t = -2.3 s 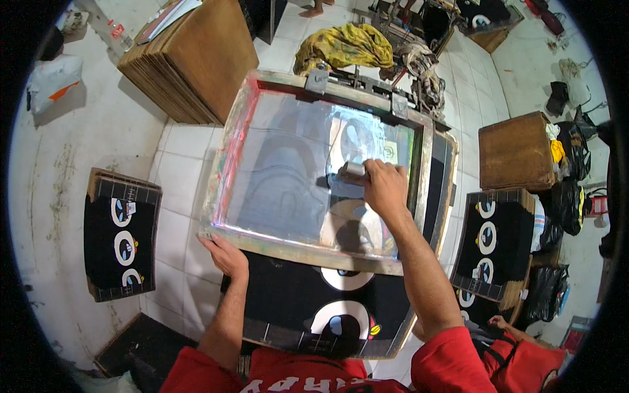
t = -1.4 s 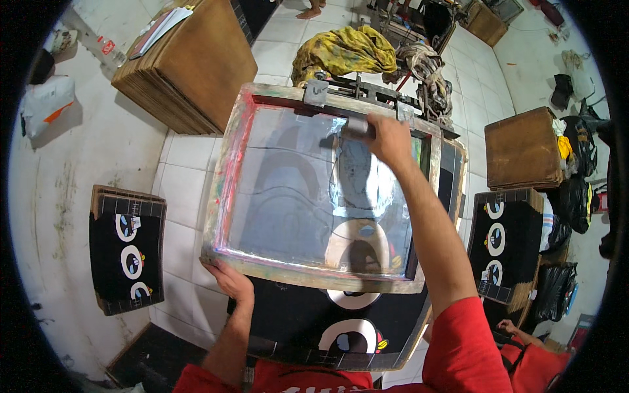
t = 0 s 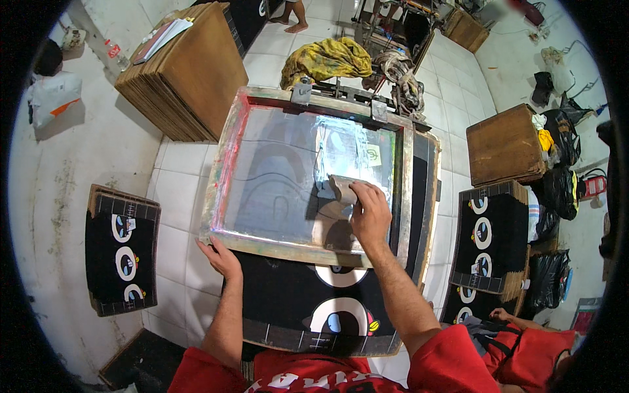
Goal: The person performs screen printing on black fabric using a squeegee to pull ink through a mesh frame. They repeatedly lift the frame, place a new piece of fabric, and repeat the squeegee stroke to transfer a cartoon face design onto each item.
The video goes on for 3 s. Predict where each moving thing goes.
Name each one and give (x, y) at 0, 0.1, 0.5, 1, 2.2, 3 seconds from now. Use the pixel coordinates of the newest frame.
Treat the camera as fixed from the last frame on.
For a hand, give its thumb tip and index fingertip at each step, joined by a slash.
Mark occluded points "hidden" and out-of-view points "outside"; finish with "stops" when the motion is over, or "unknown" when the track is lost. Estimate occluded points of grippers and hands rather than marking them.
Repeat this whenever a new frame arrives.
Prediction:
wooden screen printing frame: (307, 177) (309, 176) (315, 173) (327, 62) (352, 32) (354, 20)
small wooden squeegee: (349, 190) (352, 201) (364, 227) (458, 9) outside outside
board with black cartoon-print fabric: hidden hidden hidden hidden (182, 273) (188, 253)
left hand: (211, 237)/(199, 236) (208, 232)/(203, 230) (187, 223)/(183, 224) (207, 283)/(206, 285) (139, 306)/(139, 308) (148, 350)/(155, 352)
right hand: (360, 203)/(353, 186) (362, 217)/(356, 196) (371, 251)/(371, 225) (471, 36)/(481, 8) outside outside

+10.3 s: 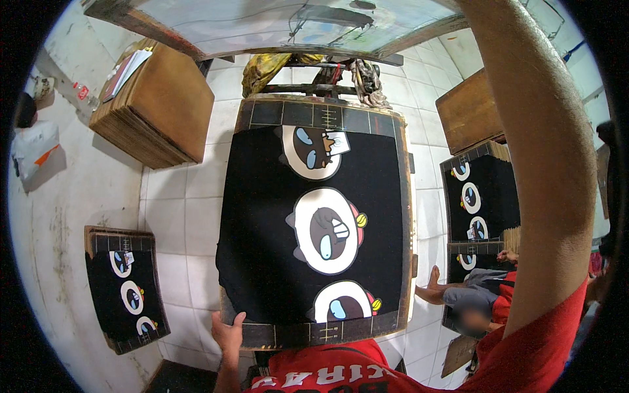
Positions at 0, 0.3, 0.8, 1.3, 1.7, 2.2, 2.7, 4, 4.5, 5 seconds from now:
wooden screen printing frame: (295, 20) (290, 10) (276, 122) (288, 171) (291, 173) (293, 172) (291, 176) (281, 28) hidden hidden
small wooden squeegee: hidden hidden (363, 85) (344, 198) (352, 188) (380, 172) (377, 189) outside hidden hidden
left hand: (243, 315)/(221, 312) (247, 310)/(223, 309) (133, 237)/(144, 210) (188, 245)/(197, 241) (187, 248)/(198, 242) (187, 254)/(184, 259) (187, 263)/(183, 265) (316, 191)/(316, 167) (307, 151)/(312, 132) (303, 142)/(301, 119)
right hand: outside outside (388, 125)/(383, 86) (354, 220)/(349, 195) (363, 211)/(358, 185) (381, 179)/(385, 176) (375, 198)/(383, 190) outside unknown

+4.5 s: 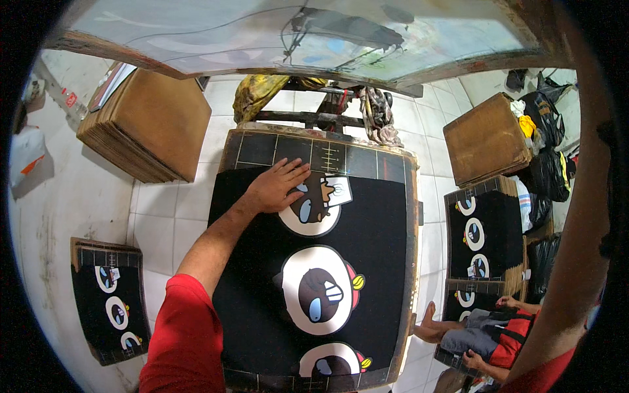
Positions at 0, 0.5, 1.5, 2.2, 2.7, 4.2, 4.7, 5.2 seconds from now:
small wooden squeegee: hidden hidden (332, 256) (308, 236) (309, 241) (300, 195) (299, 168) (301, 150)
left hand: (301, 195)/(308, 173) (296, 186)/(296, 157) (170, 297)/(180, 292) (172, 306)/(166, 306) (172, 308)/(167, 308) (180, 307)/(173, 306) stops

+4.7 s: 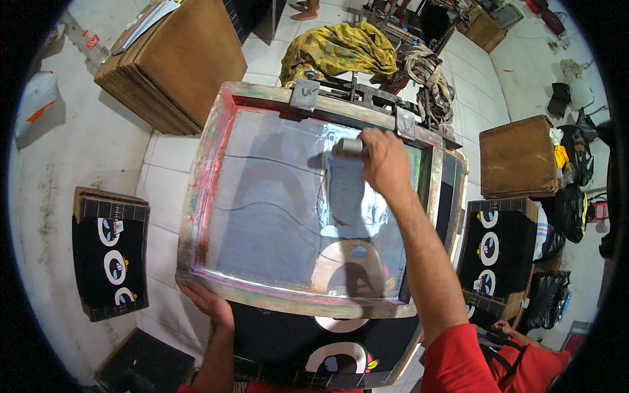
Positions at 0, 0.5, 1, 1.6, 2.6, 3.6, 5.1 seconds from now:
wooden screen printing frame: (313, 199) (313, 199) (314, 199) (313, 196) (330, 219) (382, 229) outside
small wooden squeegee: (354, 148) (360, 128) (352, 199) (352, 228) (420, 323) (394, 326) hidden
left hand: (189, 281)/(178, 277) (188, 281)/(179, 275) (188, 279)/(178, 271) (188, 276)/(178, 269) (124, 287)/(119, 266) (334, 161)/(351, 149) (239, 353)/(232, 348)
right hand: (370, 156)/(363, 143) (374, 144)/(368, 129) (367, 206)/(362, 195) (369, 242)/(361, 225) (398, 340)/(407, 339) (379, 349)/(387, 353) unknown

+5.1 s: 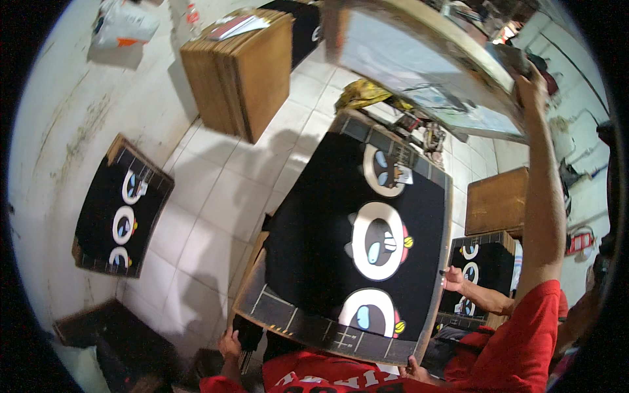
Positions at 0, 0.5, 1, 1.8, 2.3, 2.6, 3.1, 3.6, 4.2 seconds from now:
wooden screen printing frame: (428, 67) (428, 72) (422, 66) (414, 71) (429, 70) (431, 72) (425, 113) (359, 178) (345, 182)
small wooden squeegee: (511, 59) (519, 64) (504, 59) (502, 65) (498, 79) (496, 89) (490, 107) (394, 196) (385, 177)
board with black cartoon-print fabric: hidden (250, 275) (148, 201) (318, 232) (351, 233) stops
left hand: (235, 331)/(229, 325) (209, 330)/(208, 333) (68, 261)/(65, 278) (220, 283)/(210, 289) (252, 280)/(239, 277) (250, 277)/(232, 267) (254, 225)/(235, 211) (244, 197)/(247, 202) (256, 213)/(231, 208)
right hand: (512, 68)/(519, 57) (521, 77)/(524, 63) (509, 67)/(516, 55) (506, 77)/(515, 66) (513, 67)/(516, 50) (512, 58)/(514, 45) (495, 131)/(501, 110) (399, 208)/(398, 194) (391, 185)/(388, 176)

